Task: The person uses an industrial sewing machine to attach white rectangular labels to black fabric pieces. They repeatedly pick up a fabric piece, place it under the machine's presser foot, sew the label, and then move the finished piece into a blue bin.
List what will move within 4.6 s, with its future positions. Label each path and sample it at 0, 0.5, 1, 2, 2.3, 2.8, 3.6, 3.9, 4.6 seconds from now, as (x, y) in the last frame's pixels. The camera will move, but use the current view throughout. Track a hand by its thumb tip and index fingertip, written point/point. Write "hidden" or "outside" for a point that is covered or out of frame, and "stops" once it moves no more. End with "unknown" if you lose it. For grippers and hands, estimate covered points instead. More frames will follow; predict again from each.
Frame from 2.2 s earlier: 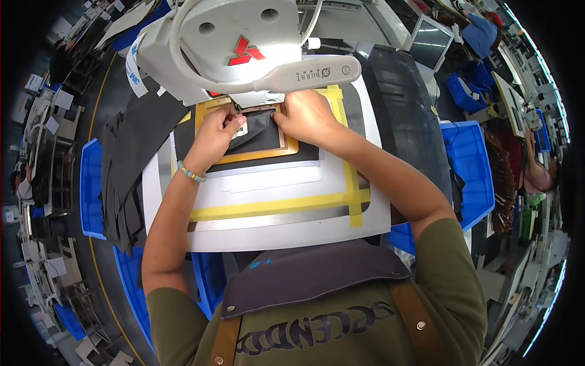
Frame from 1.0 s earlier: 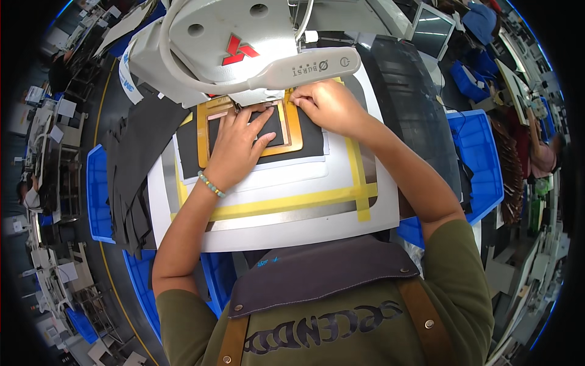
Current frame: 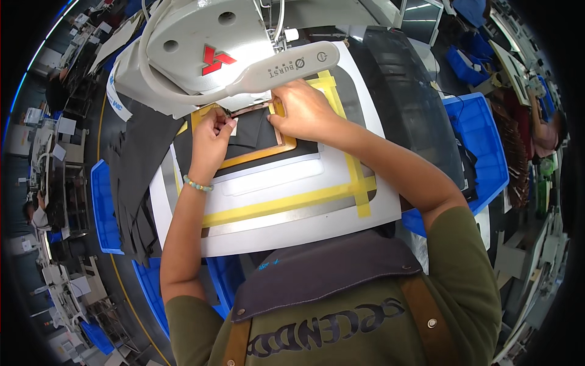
left hand: (232, 122)/(228, 122) (238, 125)/(241, 116) (270, 132)/(256, 115) (257, 127)/(257, 109) (248, 123)/(254, 107) (250, 124)/(254, 110) (264, 129)/(263, 112) (254, 153)/(258, 138) (247, 160)/(254, 141)
right hand: (275, 115)/(272, 101) (271, 110)/(274, 103) (270, 114)/(272, 109) (269, 113)/(271, 112) (270, 112)/(271, 108) (276, 109)/(270, 110) (291, 118)/(284, 112) (283, 127)/(273, 117) (284, 133)/(269, 120)

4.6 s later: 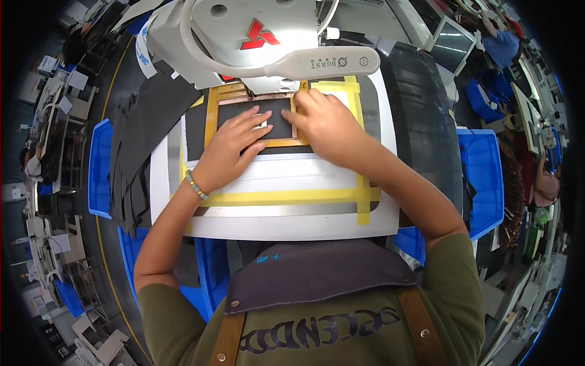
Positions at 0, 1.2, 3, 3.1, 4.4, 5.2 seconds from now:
black fabric assembly with white label: (260, 122) (256, 109) (250, 91) (259, 90) (319, 96) (151, 257)
left hand: (260, 146)/(271, 129) (271, 146)/(282, 124) (171, 109)/(169, 97) (174, 110)/(174, 101) (256, 120)/(276, 110) (145, 259)/(138, 257)
right hand: (302, 128)/(290, 111) (306, 152)/(289, 140) (307, 92)/(298, 89) (311, 91)/(302, 89) (251, 137)/(245, 121) (387, 228)/(373, 215)

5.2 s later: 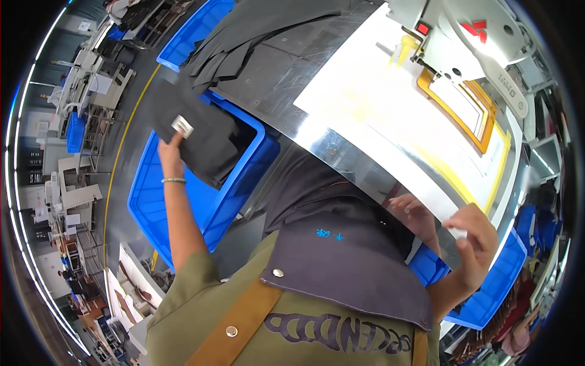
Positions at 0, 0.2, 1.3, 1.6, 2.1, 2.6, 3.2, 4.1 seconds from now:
black fabric assembly with white label: (190, 131) (210, 137) hidden hidden hidden hidden hidden (207, 127)
thin white paper strip: hidden hidden (458, 135) (462, 135) (465, 134) (454, 94) (460, 96) (463, 103)
left hand: (184, 128)/(176, 123) (196, 137)/(191, 136) (420, 139)/(432, 123) (417, 132)/(433, 122) (414, 118)/(428, 114) (396, 120)/(409, 87) (401, 123)/(412, 87) (402, 122)/(409, 90)
right hand: (457, 244)/(451, 226) outside (446, 147)/(447, 149) (451, 144)/(451, 142) (450, 143)/(446, 140) (439, 106)/(438, 105) (448, 106)/(450, 98) (469, 136)/(467, 138)

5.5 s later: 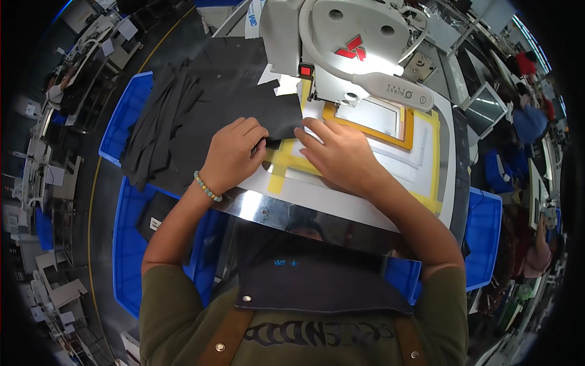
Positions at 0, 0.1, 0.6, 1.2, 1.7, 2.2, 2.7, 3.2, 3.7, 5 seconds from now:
plain black fabric panel: (239, 112) (239, 113) (235, 120) (357, 113) (369, 117) (371, 119) (419, 137) stops
left hand: (259, 142)/(262, 136) (260, 148)/(261, 140) (191, 171)/(192, 167) (284, 129)/(290, 125) (297, 129)/(301, 125) (279, 129)/(291, 124) (292, 148)/(302, 125) (290, 151)/(298, 124) (285, 151)/(293, 123) (270, 137)/(280, 114)
right hand: (312, 150)/(306, 139) (301, 149)/(298, 142) (296, 145)/(296, 144) (408, 162)/(407, 158) (413, 166)/(414, 164) (427, 174)/(424, 165) (411, 180)/(414, 162) (408, 178)/(416, 153) (398, 172)/(411, 146) (450, 259)/(449, 257)

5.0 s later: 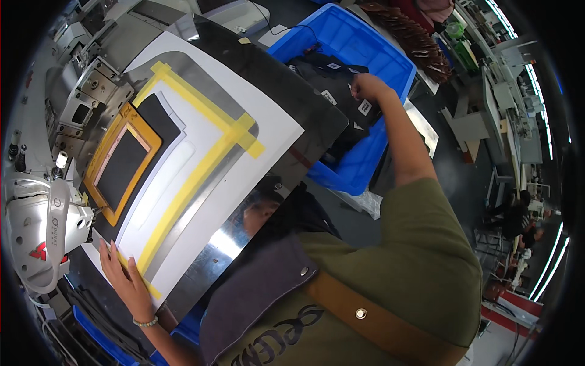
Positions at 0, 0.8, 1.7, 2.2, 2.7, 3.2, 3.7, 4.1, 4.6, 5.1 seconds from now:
black fabric piece with white label: (358, 102) (143, 137) (126, 178) (123, 178) (124, 182) (122, 184) (135, 187) (143, 198) (139, 191) (144, 184)
left hand: (127, 261)/(112, 243) (105, 241)/(99, 227) (107, 207)/(104, 197) (107, 207)/(103, 198) (110, 206)/(103, 195) (110, 207)/(101, 192) (105, 210)/(97, 199) (104, 210)/(94, 200) (129, 234)/(124, 221) (161, 212)/(150, 186)
right hand: (358, 95)/(354, 95) (130, 108)/(133, 105) (132, 185)/(122, 201) (129, 194)/(124, 202) (130, 186)/(124, 197) (128, 183)/(122, 193) (127, 185)/(119, 190) (135, 200)/(126, 203) (170, 160)/(156, 158) (166, 164)/(157, 160)

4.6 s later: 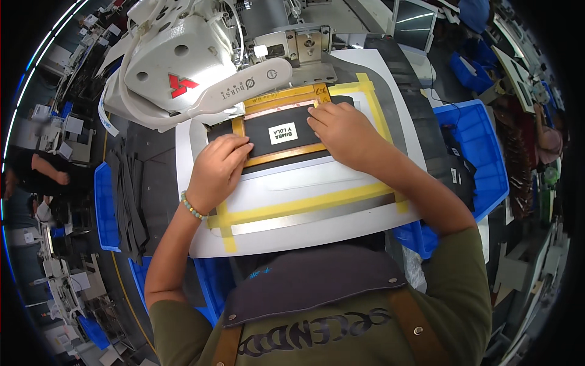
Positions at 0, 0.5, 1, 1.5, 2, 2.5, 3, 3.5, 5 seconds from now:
plain black fabric panel: (283, 164) (283, 164) (283, 164) (283, 164) (283, 164) (283, 164) (283, 164) (283, 164) (264, 140)
black fabric piece with white label: (282, 134) (289, 132) (291, 130) (289, 125) (278, 123) (286, 132) (275, 129) (274, 121) (256, 118)
left hand: (242, 156)/(249, 143) (285, 163)/(295, 138) (292, 159)/(298, 135) (304, 153)/(308, 132) (301, 145)/(306, 128) (280, 147)/(285, 133) (292, 159)/(303, 144) (290, 151)/(300, 137) (202, 136)/(194, 131)
right hand: (324, 133)/(313, 122) (320, 133)/(314, 124) (319, 126)/(317, 125) (317, 129)/(314, 122) (319, 130)/(306, 117) (338, 148)/(326, 138) (329, 167)/(318, 154) (326, 163)/(319, 152) (323, 116)/(314, 114)

